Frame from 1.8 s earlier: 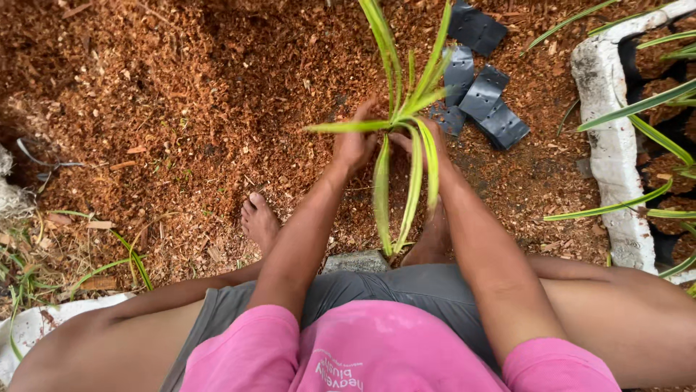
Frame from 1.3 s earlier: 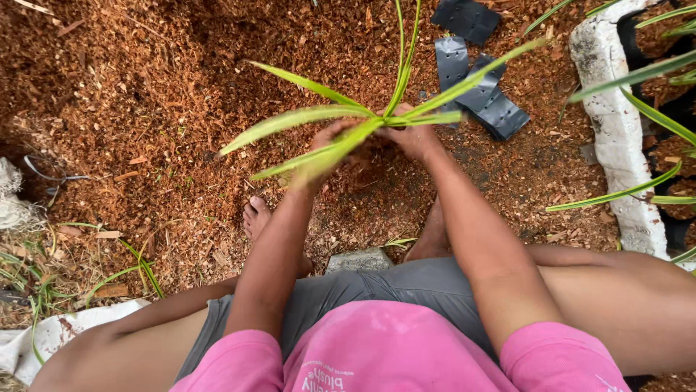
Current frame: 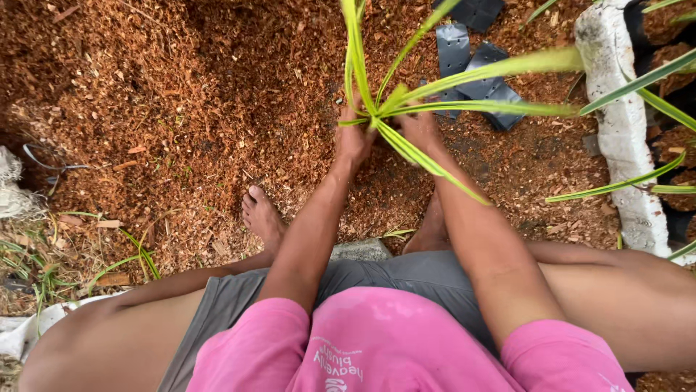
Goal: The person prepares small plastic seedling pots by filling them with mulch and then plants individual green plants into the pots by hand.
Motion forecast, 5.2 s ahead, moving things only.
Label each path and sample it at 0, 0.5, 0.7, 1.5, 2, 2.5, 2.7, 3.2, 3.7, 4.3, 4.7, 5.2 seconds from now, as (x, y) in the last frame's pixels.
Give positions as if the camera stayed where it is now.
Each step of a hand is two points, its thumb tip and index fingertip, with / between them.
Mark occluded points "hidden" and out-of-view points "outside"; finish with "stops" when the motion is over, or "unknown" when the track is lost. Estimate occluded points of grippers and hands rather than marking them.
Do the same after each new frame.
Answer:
green striped-leaf plant: (376, 113) (371, 109) (368, 118) (362, 108) (361, 100) (378, 105) (367, 92) (370, 68) (377, 90) (380, 96) (377, 115) (395, 106)
black plastic seedling pot: (381, 133) (378, 132) (379, 127) (376, 128) (372, 130) (378, 132) (361, 122) (372, 123) (370, 120) (379, 125) (368, 128) (367, 121)
left hand: (378, 123)/(364, 95) (385, 108)/(377, 106) (368, 98)/(368, 84) (386, 129)/(359, 118) (384, 119)/(356, 104) (311, 98)/(306, 96) (255, 108)/(235, 92) (356, 113)/(357, 103) (349, 112)/(346, 97) (374, 134)/(366, 113) (360, 131)/(362, 99) (331, 109)/(334, 107)
right hand: (390, 111)/(391, 109) (396, 124)/(396, 138) (386, 129)/(391, 139) (390, 125)/(394, 138) (383, 119)/(390, 123) (373, 130)/(396, 112) (354, 123)/(376, 109) (375, 125)/(386, 102) (377, 122)/(385, 113) (390, 124)/(392, 116) (358, 134)/(374, 106) (378, 123)/(395, 116)

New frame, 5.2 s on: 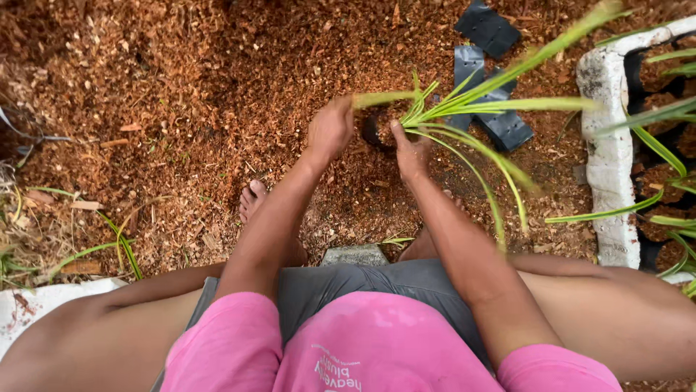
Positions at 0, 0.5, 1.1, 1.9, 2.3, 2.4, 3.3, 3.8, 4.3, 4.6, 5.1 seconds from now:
green striped-leaf plant: (415, 118) (410, 113) (385, 95) outside outside outside hidden hidden hidden hidden hidden
black plastic seedling pot: (385, 128) (392, 129) (373, 129) outside (581, 343) (577, 362) hidden hidden hidden hidden hidden
black plastic seedling pot: (457, 122) (457, 122) (457, 122) (457, 122) (457, 122) (457, 122) (457, 122) (457, 121) (478, 79) (491, 51) (373, 43)
left hand: (355, 113)/(356, 111) (378, 134)/(387, 108) (280, 89)/(297, 78) (301, 92)/(326, 70) (229, 74)/(249, 55) (265, 107)/(281, 88) (356, 226)/(380, 207) (434, 195)/(452, 170) (399, 114)/(392, 108) (308, 56)/(317, 50) (292, 61)/(302, 68)
right hand: (396, 132)/(411, 128) (394, 130)/(407, 121) (384, 130)/(386, 139) outside (568, 351)/(570, 355) (552, 335)/(568, 349) (462, 143)/(454, 122) (457, 142)/(461, 128) (497, 96)/(501, 89) (538, 21)/(533, 28) (430, 60)/(424, 48)

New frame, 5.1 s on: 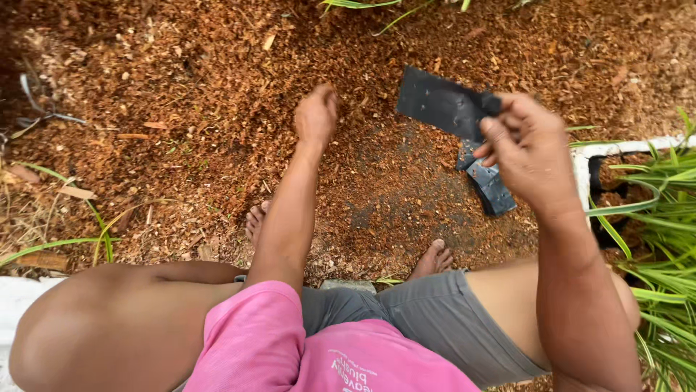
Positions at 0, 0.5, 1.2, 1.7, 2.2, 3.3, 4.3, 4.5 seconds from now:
black plastic seedling pot: (444, 105) (439, 127) (473, 101) (469, 82) (460, 91) (481, 93) (464, 94) (459, 100)
left hand: (332, 97)/(339, 105) (138, 31)/(129, 49) (466, 107)/(472, 92) (457, 88)/(462, 78) (429, 79)/(431, 82) (471, 109)/(467, 86) (468, 85)/(468, 105) (466, 126)/(468, 117)
right hand: (484, 128)/(481, 118) (467, 138)/(466, 132) (479, 100)/(480, 118) (486, 99)/(496, 105) (489, 108)/(495, 95) (513, 91)/(513, 89) (489, 112)/(494, 96) (483, 114)/(487, 104)

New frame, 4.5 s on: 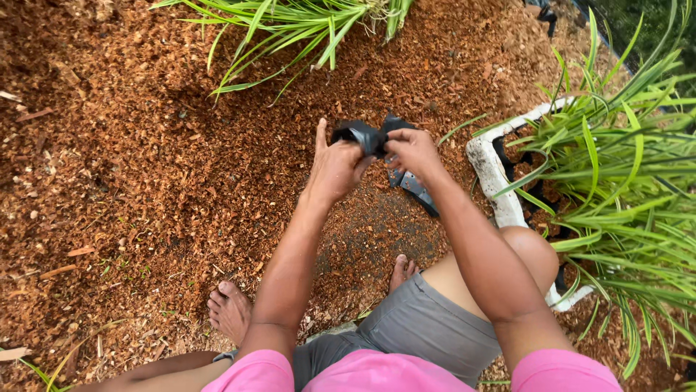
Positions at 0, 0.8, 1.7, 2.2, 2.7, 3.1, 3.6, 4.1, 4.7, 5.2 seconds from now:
black plastic seedling pot: (362, 138) (330, 205) (324, 201) (337, 196) (328, 198) (333, 204) (333, 201) (347, 193) (341, 215) (341, 217)
pale wood strip: hidden hidden hidden (345, 181) (332, 179) (343, 183) (351, 162) stops
left hand: (375, 159)/(375, 151) (335, 216)/(338, 202) (289, 186)/(271, 179) (338, 207)/(335, 180) (303, 187)/(314, 180) (321, 193)/(305, 175) (330, 214)/(332, 221) (344, 209)/(333, 209) (335, 229)/(338, 222) (344, 226)/(347, 219)
right hand: (388, 142)/(388, 133) (346, 213)/(328, 205) (343, 211)/(330, 195) (340, 205)/(336, 202) (340, 213)/(333, 194) (345, 206)/(335, 192) (348, 204)/(339, 192) (361, 200)/(366, 204) (342, 210)/(345, 214) (338, 208)/(348, 217)

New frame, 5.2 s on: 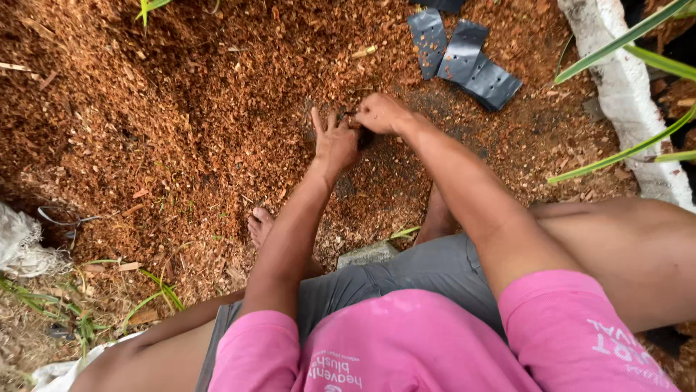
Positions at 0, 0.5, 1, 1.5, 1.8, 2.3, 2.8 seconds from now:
left hand: (354, 144)/(361, 133) (356, 143)/(360, 128) (353, 139)/(358, 123) (348, 135)/(352, 125) (351, 154)/(353, 153) (307, 148)/(309, 141) (350, 131)/(351, 133)
right hand: (358, 118)/(371, 127) (361, 116)/(370, 124) (368, 116)/(378, 123) (367, 129)/(381, 128) (366, 128)/(378, 133) (359, 114)/(371, 113) (368, 119)/(364, 104)

